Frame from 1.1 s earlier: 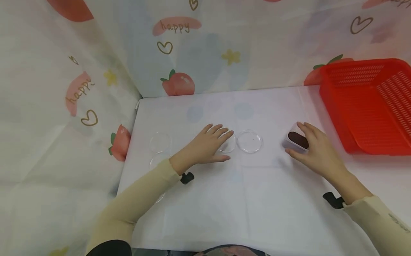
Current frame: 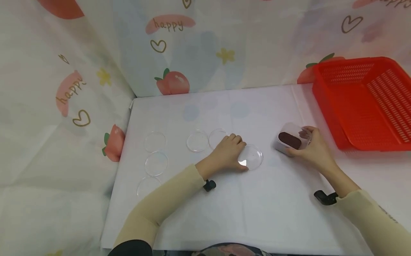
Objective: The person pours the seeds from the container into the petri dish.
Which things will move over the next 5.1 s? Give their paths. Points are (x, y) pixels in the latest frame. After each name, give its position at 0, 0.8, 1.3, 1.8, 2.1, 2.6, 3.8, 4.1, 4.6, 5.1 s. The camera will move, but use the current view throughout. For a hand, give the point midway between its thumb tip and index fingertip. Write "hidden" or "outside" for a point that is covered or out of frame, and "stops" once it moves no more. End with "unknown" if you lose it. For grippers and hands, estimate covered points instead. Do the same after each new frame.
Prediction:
clear plastic seed container: (291, 139) (260, 153) (251, 155) (248, 154) (247, 154) (248, 152) (264, 144) (277, 140) (278, 141) (282, 140)
clear petri dish: (250, 157) (236, 166) (237, 164) stops
left hand: (252, 157) (240, 165) (241, 163) (241, 162) (241, 162) (242, 162) (242, 162) (242, 162) (241, 162) (199, 143)
right hand: (301, 138) (273, 153) (262, 156) (257, 154) (257, 153) (258, 151) (275, 143) (287, 136) (273, 142) (251, 160)

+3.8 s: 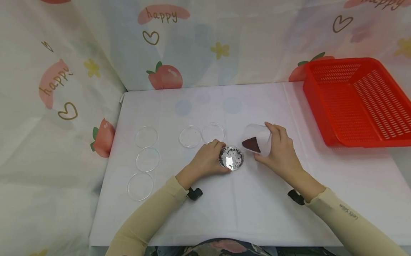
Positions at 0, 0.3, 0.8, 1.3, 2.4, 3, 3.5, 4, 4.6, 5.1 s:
clear plastic seed container: (256, 140) (269, 136) (270, 138) (273, 136) stops
clear petri dish lid: (146, 137) (146, 137) (146, 137) (146, 137) (149, 134) (178, 136) (223, 155) (232, 156) (232, 156) (236, 157)
left hand: (235, 158) (234, 158) (234, 158) (193, 139) (163, 134) (190, 133) (230, 157) (238, 160) stops
right hand: (268, 139) (279, 133) (265, 139) (244, 156) stops

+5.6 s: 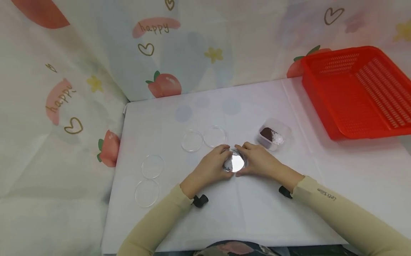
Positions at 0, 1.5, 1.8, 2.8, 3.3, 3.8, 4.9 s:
clear plastic seed container: (274, 134) (273, 133) (273, 134) (256, 144) (254, 152) (251, 151) (250, 148)
clear petri dish: (234, 161) (169, 134) stops
clear petri dish: (215, 137) (215, 137) (215, 137) (237, 162) (237, 161) hidden (237, 160)
clear petri dish lid: (234, 160) (169, 133) stops
left hand: (239, 164) (184, 136) (220, 137) (241, 162) (242, 161) unknown
right hand: (243, 160) (283, 135) (282, 136) (270, 147) (266, 152) (262, 151) (262, 150)

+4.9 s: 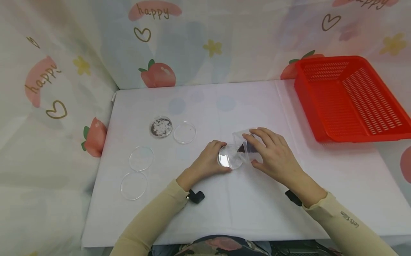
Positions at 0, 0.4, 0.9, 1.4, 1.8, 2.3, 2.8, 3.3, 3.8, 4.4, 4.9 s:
clear plastic seed container: (247, 146) (247, 146) (246, 144) (254, 143) (269, 135) (278, 129) stops
clear petri dish: (184, 132) (184, 132) (184, 132) (184, 132) (184, 132) (184, 132) (186, 132) (205, 140) (227, 153) (231, 156) (233, 157)
left hand: (236, 157) (236, 157) (236, 156) (236, 156) (236, 156) (206, 133) (197, 133) (222, 142) (236, 153) (240, 159) (243, 160)
right hand: (256, 148) (256, 148) (257, 147) (267, 143) (282, 137) (253, 153) (242, 157) stops

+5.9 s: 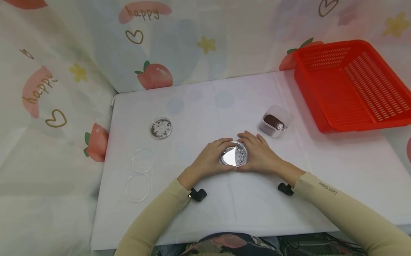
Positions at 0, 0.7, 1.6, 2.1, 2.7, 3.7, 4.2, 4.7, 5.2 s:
clear plastic seed container: (275, 122) (275, 122) (275, 122) (275, 122) (275, 122) (275, 122) (277, 123) (277, 124) (266, 128)
clear petri dish: (234, 154) (234, 155) (233, 154) (233, 154) (234, 154) (234, 155) (164, 157) (149, 156) (149, 156)
clear petri dish: (232, 154) (212, 140) (197, 127) (197, 127) (197, 127) (197, 127) (197, 127) (197, 127) (213, 142)
clear petri dish lid: (143, 160) (143, 160) (156, 155) (164, 151) (229, 153) (234, 154) (164, 156) (149, 155) (149, 155)
left hand: (243, 156) (226, 138) unknown
right hand: (244, 155) (244, 156) (243, 156) (244, 156) (244, 155) (244, 156) (280, 125) (290, 124) (277, 126)

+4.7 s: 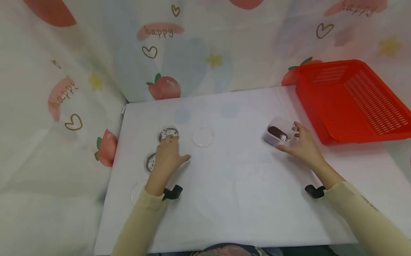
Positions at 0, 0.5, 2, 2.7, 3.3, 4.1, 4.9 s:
clear plastic seed container: (280, 132) (270, 136) (246, 150) (247, 150) (273, 138) stops
clear petri dish: (202, 136) (218, 150) (236, 161) (236, 160) (235, 162) (234, 161) (232, 163)
clear petri dish lid: (143, 193) (143, 193) (143, 193) (143, 193) (143, 193) (143, 191) (175, 178)
left hand: (190, 147) (224, 148) (241, 159) (242, 160) (239, 159) (148, 178) (190, 175)
right hand: (293, 134) (280, 136) (253, 152) (257, 150) (287, 140) (244, 162) (243, 164)

